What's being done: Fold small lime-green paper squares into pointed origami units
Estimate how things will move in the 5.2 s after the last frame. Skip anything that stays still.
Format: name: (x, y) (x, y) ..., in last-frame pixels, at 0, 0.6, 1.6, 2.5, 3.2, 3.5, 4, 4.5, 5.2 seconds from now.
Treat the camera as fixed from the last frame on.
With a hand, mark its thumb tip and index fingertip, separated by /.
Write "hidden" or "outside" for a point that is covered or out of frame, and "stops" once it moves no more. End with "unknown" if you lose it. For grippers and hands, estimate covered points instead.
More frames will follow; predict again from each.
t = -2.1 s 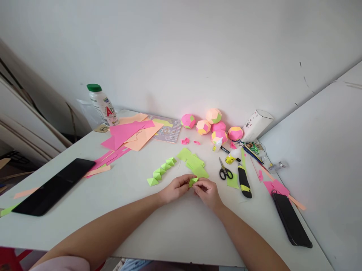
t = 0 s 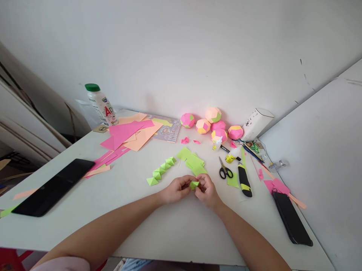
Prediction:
left hand: (193, 190)/(198, 182) (192, 189)/(198, 182) (192, 189)/(197, 182) (192, 188)/(197, 184) (193, 188)/(197, 184) (192, 188)/(197, 184) (191, 189)/(196, 184) (191, 189)/(197, 184) (193, 180)/(197, 181)
right hand: (195, 189)/(197, 180) (194, 190)/(195, 180) (195, 190)/(195, 179) (195, 190)/(194, 180) (195, 190)/(194, 179) (195, 189)/(194, 179) (193, 189)/(194, 180) (194, 191)/(194, 180) (194, 190)/(191, 186)

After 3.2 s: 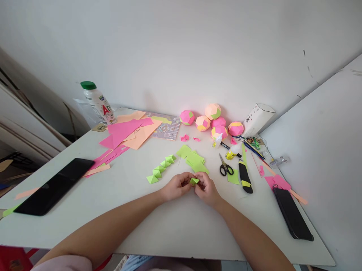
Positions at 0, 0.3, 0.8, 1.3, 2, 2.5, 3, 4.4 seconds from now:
left hand: (193, 185)/(197, 181) (192, 185)/(197, 181) (191, 186)/(196, 182) (192, 186)/(197, 181) (193, 177)/(197, 178) stops
right hand: (196, 187)/(194, 177) (196, 187)/(194, 177) (194, 186)/(194, 177) (195, 188)/(195, 177) (195, 188)/(191, 183) (194, 184)/(192, 179) (193, 185)/(193, 184) (192, 187)/(196, 191)

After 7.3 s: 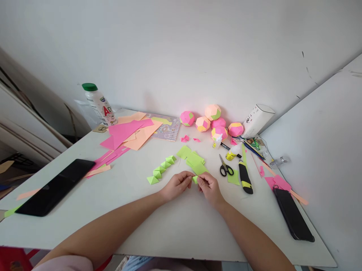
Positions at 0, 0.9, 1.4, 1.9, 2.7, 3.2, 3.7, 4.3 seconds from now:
lime-green pointed origami unit: (195, 179) (196, 180) (197, 177) (197, 176) (197, 173) (149, 179) stops
left hand: (192, 177)/(195, 179) (194, 181)/(189, 184) (195, 184)/(189, 186) (195, 184)/(191, 186) (196, 192)/(184, 197) (212, 172)/(210, 179) (203, 181)/(200, 186) (197, 190)/(187, 194)
right hand: (198, 178)/(197, 182) (199, 178)/(199, 183) (200, 177)/(198, 180) (199, 177)/(197, 178) (202, 178)/(198, 175) (158, 182)/(155, 186) (163, 175)/(161, 180) (203, 173)/(204, 165)

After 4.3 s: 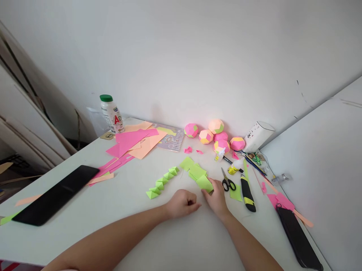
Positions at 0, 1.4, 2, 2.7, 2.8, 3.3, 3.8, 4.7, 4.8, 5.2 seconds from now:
small lime-green paper square: (206, 184) (200, 190) (199, 189) (201, 190) (201, 191) stops
left hand: (199, 205)/(189, 208) (196, 187)/(197, 195) (198, 189)/(197, 197) (198, 194)/(197, 199) (199, 194)/(199, 196) stops
right hand: (204, 187)/(206, 178) (198, 194)/(199, 201) (199, 194)/(198, 196) (200, 193)/(202, 198) (200, 192)/(202, 198) (203, 191)/(201, 193) (203, 190)/(201, 191) stops

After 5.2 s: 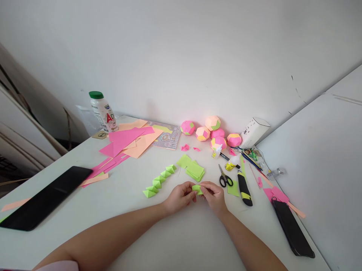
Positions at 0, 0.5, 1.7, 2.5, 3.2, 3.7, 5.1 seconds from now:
left hand: (198, 191)/(197, 191) (198, 190)/(197, 191) (197, 189)/(196, 191) (198, 192)/(194, 195) (195, 194)/(192, 199) (194, 196)/(189, 199) (196, 193)/(192, 197)
right hand: (201, 187)/(198, 187) (202, 187)/(201, 180) (199, 188)/(198, 184) (198, 190)/(197, 186) (198, 191)/(197, 184) (197, 197)/(197, 182) (198, 191)/(197, 187)

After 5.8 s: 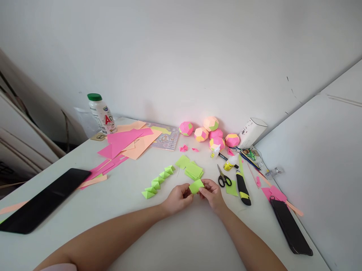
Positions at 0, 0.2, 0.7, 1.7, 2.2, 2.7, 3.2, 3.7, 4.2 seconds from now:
left hand: (192, 197)/(193, 197) (193, 196)/(191, 197) (190, 182)/(192, 187) (195, 188)/(193, 190) (194, 193)/(193, 189) (194, 187)/(193, 190) stops
right hand: (200, 188)/(199, 182) (200, 187)/(199, 182) (196, 190)/(196, 189) (196, 191)/(194, 191) (196, 192)/(193, 189) (196, 194)/(193, 191) (197, 195)/(200, 179) (195, 197)/(193, 188) (195, 192)/(192, 195)

